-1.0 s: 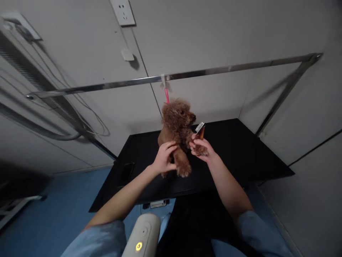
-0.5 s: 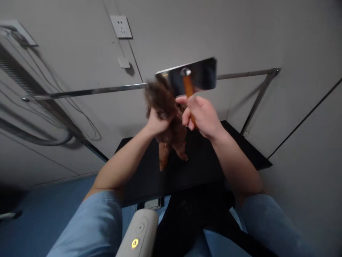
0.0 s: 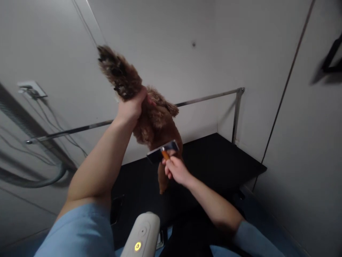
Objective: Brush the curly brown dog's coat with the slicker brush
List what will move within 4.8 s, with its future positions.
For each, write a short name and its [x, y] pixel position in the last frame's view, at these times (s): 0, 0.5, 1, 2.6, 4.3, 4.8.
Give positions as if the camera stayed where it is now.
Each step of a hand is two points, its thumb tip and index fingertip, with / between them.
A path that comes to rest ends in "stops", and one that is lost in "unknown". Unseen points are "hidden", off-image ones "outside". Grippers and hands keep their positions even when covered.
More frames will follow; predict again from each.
slicker brush with orange handle: [164, 153] [167, 161] [165, 169] [160, 160] [172, 161] [180, 174]
curly brown dog: [158, 125] [164, 125] [173, 125] [157, 120] hidden hidden
left hand: [147, 88]/[146, 101] [171, 91]/[166, 96] [175, 87]/[171, 89] [118, 91]/[124, 104] unknown
right hand: [166, 164]/[166, 168] [162, 164]/[163, 170] [159, 171]/[160, 174] [159, 166]/[161, 171] [176, 173]/[176, 178] [179, 180]/[181, 185]

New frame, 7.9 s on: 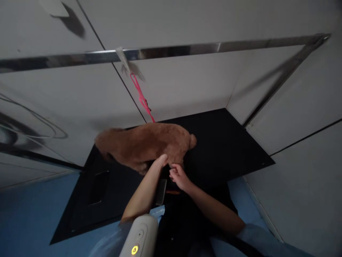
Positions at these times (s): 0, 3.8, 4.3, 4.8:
slicker brush with orange handle: [164, 192] [203, 168] [197, 183] [201, 176]
curly brown dog: [145, 144] hidden [179, 138] [179, 134]
right hand: [170, 174]/[169, 170] [197, 179]/[197, 181] [196, 179]/[194, 183] [198, 190]/[198, 193]

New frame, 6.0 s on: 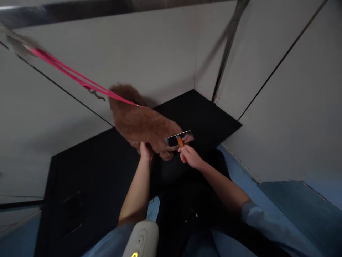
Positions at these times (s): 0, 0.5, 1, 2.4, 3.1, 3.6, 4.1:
slicker brush with orange handle: [180, 140] [171, 165] [165, 195] [146, 150] [152, 136] [153, 155] [156, 144]
curly brown dog: [143, 125] [139, 136] [133, 151] [138, 150] [147, 154] [145, 149] [147, 151]
right hand: [180, 157]/[180, 163] [167, 165]/[169, 170] [178, 216]/[176, 205] [148, 133]/[153, 135] [150, 145]/[151, 145] [155, 138]/[157, 137] [160, 127]/[162, 128]

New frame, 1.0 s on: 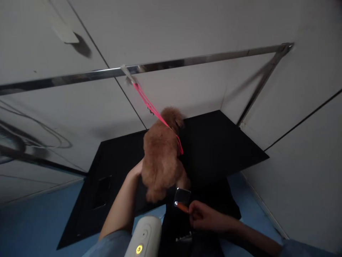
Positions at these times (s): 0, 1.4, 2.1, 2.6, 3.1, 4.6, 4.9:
slicker brush with orange handle: [181, 202] [174, 156] [180, 146] [178, 162] [181, 153] [180, 139] [184, 137]
curly brown dog: [162, 153] [166, 154] [169, 159] [171, 155] [172, 157] [175, 160] [177, 160]
left hand: [150, 156]/[152, 156] [162, 193]/[165, 194] [163, 204]/[163, 209] [167, 184]/[170, 184] [174, 168]/[177, 168] [172, 153]/[173, 148] [177, 162]/[182, 161]
right hand: [190, 227]/[189, 216] [179, 143]/[182, 145] [178, 153]/[178, 153] [183, 148]/[184, 148] [188, 139]/[189, 140] [185, 131]/[185, 131] [187, 133]/[187, 133]

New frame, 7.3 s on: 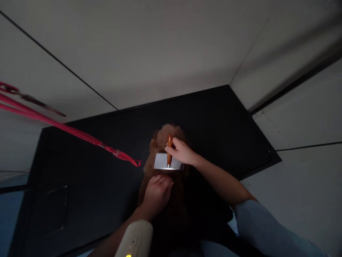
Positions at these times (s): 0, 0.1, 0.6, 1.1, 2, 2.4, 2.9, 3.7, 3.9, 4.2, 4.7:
slicker brush with orange handle: [169, 158] [176, 146] [174, 158] [176, 163] [175, 148] [171, 147] [174, 144] [174, 147] [176, 146] [177, 150] [192, 161]
curly brown dog: [166, 173] [166, 173] [170, 175] [171, 179] [169, 174] [168, 174] [170, 174] [170, 177] [169, 179] [171, 181] [171, 189]
left hand: [171, 181]/[172, 183] [168, 181]/[170, 183] [161, 179]/[163, 184] [156, 174]/[157, 180] [167, 171]/[160, 167] [166, 175]/[158, 167] [164, 179]/[165, 170] [163, 179]/[166, 173] [164, 181]/[168, 177] [168, 190]/[172, 187] [170, 205]/[173, 202]
right hand: [172, 140]/[174, 140] [178, 138]/[179, 138] [184, 143]/[184, 143] [182, 147]/[182, 144] [180, 140]/[180, 138] [174, 142]/[175, 140] [175, 141]/[176, 140] [175, 145]/[176, 143] [176, 145]/[178, 143] [177, 149]/[177, 146] [197, 163]/[196, 160]

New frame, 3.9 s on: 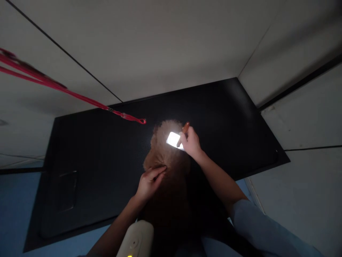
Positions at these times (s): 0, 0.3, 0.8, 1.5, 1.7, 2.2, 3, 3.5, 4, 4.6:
slicker brush with orange handle: [176, 139] [177, 144] [192, 156] [175, 176] [173, 159] [173, 142] [190, 151] [182, 170] [164, 185] [192, 173]
curly brown dog: [168, 171] [169, 174] [169, 182] [173, 181] [173, 179] [171, 171] [170, 175] [172, 179] [172, 169] [171, 184]
left hand: [163, 173]/[167, 169] [166, 182]/[170, 180] [167, 197]/[171, 194] [176, 192]/[180, 188] [183, 190]/[187, 186] [183, 186]/[187, 184] [186, 206]/[188, 197] [185, 203]/[186, 200] [193, 199]/[195, 201] [157, 195]/[158, 185]
right hand: [177, 138]/[178, 136] [177, 142]/[178, 139] [197, 158]/[196, 155] [180, 154]/[180, 151] [175, 152]/[176, 150] [169, 149]/[171, 146] [192, 150]/[194, 148] [188, 159]/[187, 155] [164, 162]/[167, 158] [203, 166]/[202, 164]

